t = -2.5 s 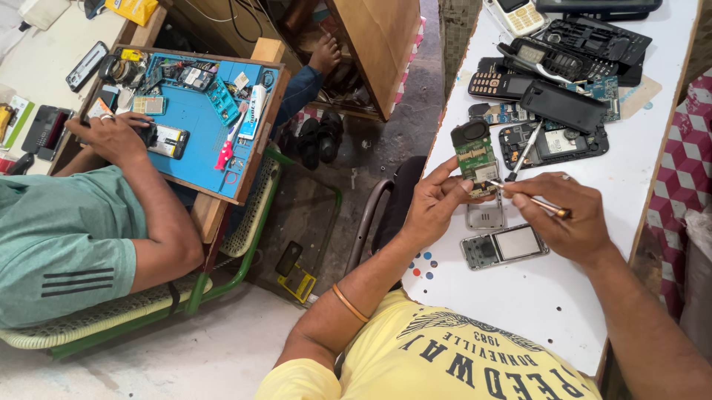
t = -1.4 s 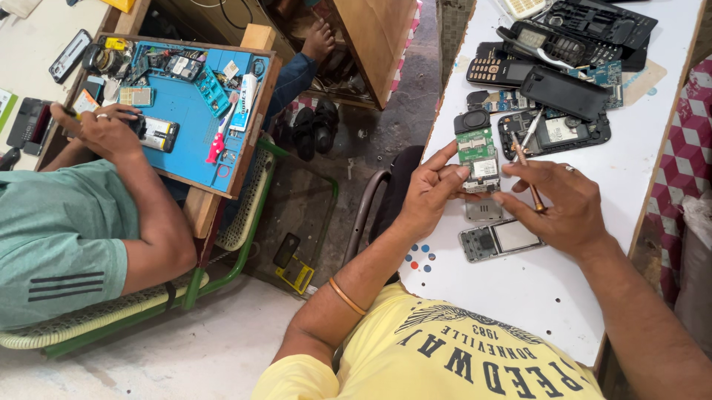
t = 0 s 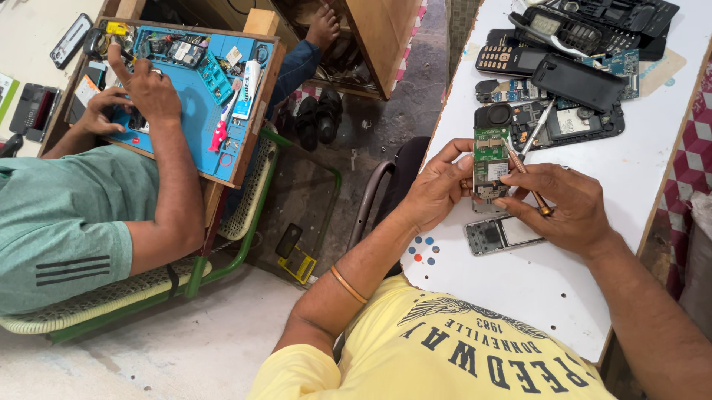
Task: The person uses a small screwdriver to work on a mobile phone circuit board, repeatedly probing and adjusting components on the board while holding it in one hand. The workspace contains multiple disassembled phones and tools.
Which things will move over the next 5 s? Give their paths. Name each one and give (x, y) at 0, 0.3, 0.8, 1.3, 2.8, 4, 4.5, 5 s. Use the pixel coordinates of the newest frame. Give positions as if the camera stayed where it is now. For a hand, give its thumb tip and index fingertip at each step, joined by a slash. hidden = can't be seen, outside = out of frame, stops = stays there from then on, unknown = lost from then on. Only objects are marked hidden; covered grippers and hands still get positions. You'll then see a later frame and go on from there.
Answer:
green phone circuit board with black speaker: (491, 164) (492, 165) (485, 161) (484, 182) (522, 202) stops
small copper-colored screwdriver: (527, 180) (525, 181) (567, 158) (543, 149) (577, 191) stops
left hand: (466, 157)/(485, 149) (467, 159)/(485, 151) (456, 150)/(485, 153) (464, 158)/(488, 169) (501, 189)/(514, 179) (506, 220)/(512, 189) (504, 215)/(513, 188) (501, 214)/(511, 186)
right hand: (502, 204)/(506, 179) (498, 206)/(504, 179) (532, 169)/(545, 155) (514, 198)/(525, 143) (541, 232)/(558, 181) (538, 236)/(555, 189) (538, 235)/(552, 190) (536, 232)/(555, 184)

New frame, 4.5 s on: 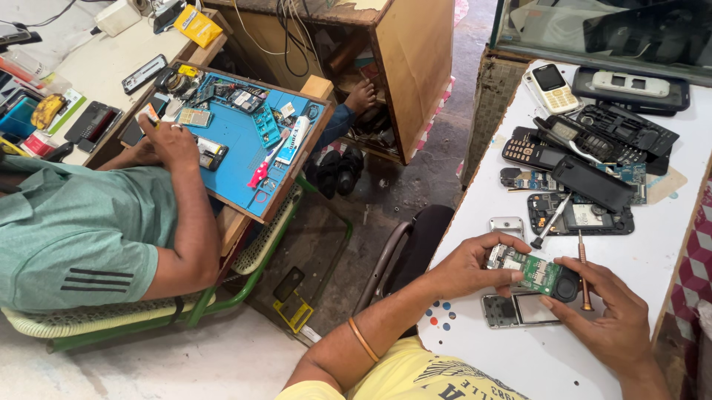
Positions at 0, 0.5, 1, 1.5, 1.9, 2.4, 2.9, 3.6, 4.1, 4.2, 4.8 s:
green phone circuit board with black speaker: (533, 272) (533, 270) (528, 270) (528, 279) (535, 291) (538, 285) (545, 284) stops
small copper-colored screwdriver: (583, 272) (584, 268) (580, 268) (566, 273) (552, 290) (561, 285) (572, 288) stops
left hand: (517, 278)/(526, 254) (515, 276)/(525, 252) (512, 275)/(520, 254) (511, 285)/(521, 263) (523, 300)/(531, 255) (416, 274)/(416, 262) (473, 302)/(481, 285) (464, 320)/(481, 285) (437, 337)/(458, 291) (434, 339)/(457, 297) (446, 284)/(440, 267)
right hand: (547, 301)/(562, 261) (546, 298)/(566, 256) (542, 298)/(560, 254) (531, 306)/(546, 262) (530, 305)/(532, 272) (538, 297)/(543, 271) (547, 297)/(551, 271) (551, 299)/(555, 272) stops

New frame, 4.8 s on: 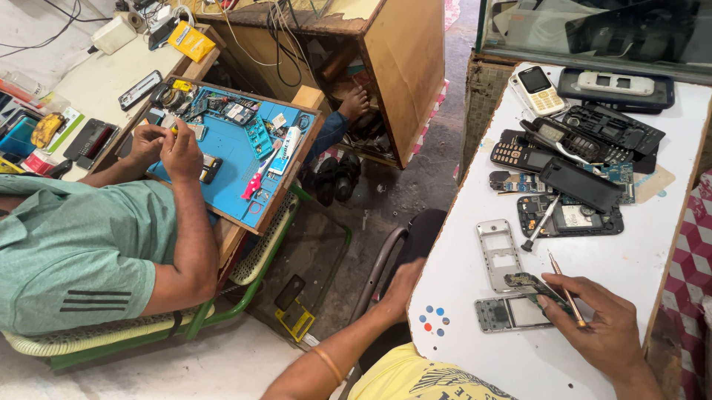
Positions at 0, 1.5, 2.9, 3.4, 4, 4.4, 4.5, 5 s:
green phone circuit board with black speaker: (538, 287) (541, 286) (521, 292) (519, 292) (521, 295) stops
left hand: (441, 288)/(436, 271) (423, 246)/(417, 237) (510, 298)/(510, 286) (513, 302)/(514, 292) (514, 306)/(510, 298) stops

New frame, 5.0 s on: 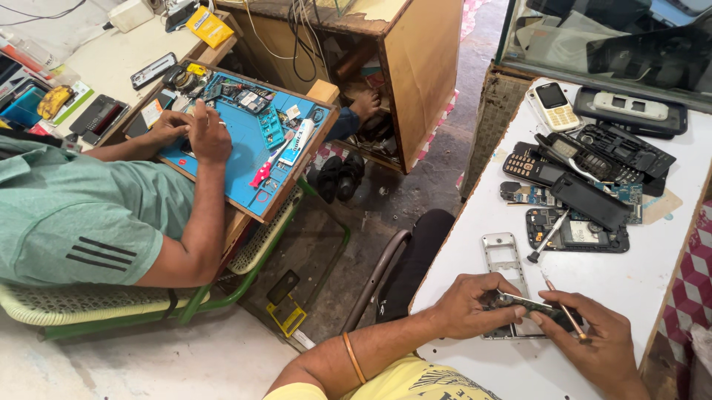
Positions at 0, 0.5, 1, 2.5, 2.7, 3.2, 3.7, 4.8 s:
green phone circuit board with black speaker: (527, 306) (498, 253) (497, 250) (496, 256) (495, 256) (495, 257) (498, 262) (498, 263)
small copper-colored screwdriver: (563, 306) (594, 317) (534, 287) (525, 304) (532, 301) (540, 300) stops
left hand: (517, 314)/(513, 307) (479, 255)/(482, 241) (483, 255)/(485, 240) (491, 267)/(484, 240) (492, 266)/(485, 240) (492, 266)/(485, 243) (495, 270)/(490, 248) (496, 271)/(492, 250)
right hand: (539, 321)/(541, 294) (577, 305)/(572, 295) (519, 282)/(518, 261) (515, 302)/(511, 285) (521, 297)/(516, 280) (528, 296)/(524, 280) stops

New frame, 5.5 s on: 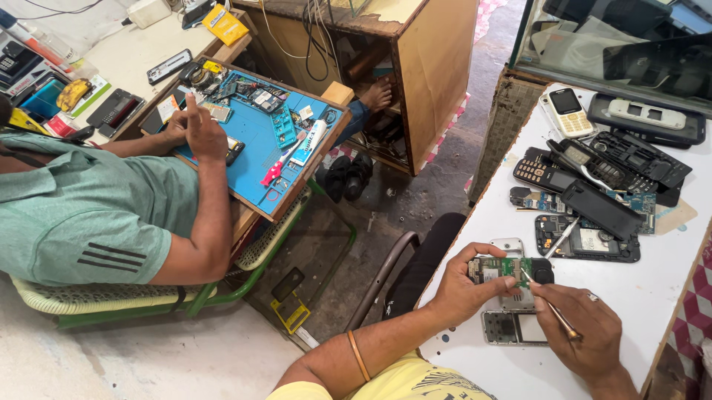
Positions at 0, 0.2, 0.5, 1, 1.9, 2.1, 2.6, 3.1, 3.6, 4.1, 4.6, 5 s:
green phone circuit board with black speaker: (511, 271) (507, 268) (504, 259) (505, 263) (502, 258) (503, 260) (504, 265) (517, 271) (514, 268) (516, 268) (516, 264) (513, 258)
left hand: (508, 280)/(503, 257) (507, 278)/(502, 257) (503, 270)/(497, 249) stops

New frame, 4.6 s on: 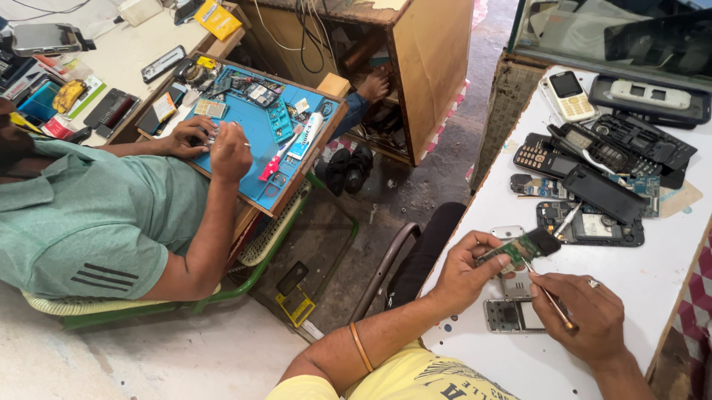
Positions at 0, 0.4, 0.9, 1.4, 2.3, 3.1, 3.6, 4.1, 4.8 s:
left hand: (503, 258)/(502, 247) (501, 257)/(507, 239) (500, 256)/(509, 242) (504, 261)/(513, 245) (503, 261)/(512, 246) (511, 271)/(511, 254) (509, 268)/(509, 253) (506, 261)/(506, 246) (507, 267)/(506, 252)
right hand: (536, 288)/(537, 275) (537, 282)/(541, 271) (542, 284)/(543, 271) (544, 285)/(544, 271) (546, 285)/(546, 273) (546, 287)/(546, 275) (547, 288)/(545, 275) (549, 283)/(549, 272) (540, 282)/(542, 272)

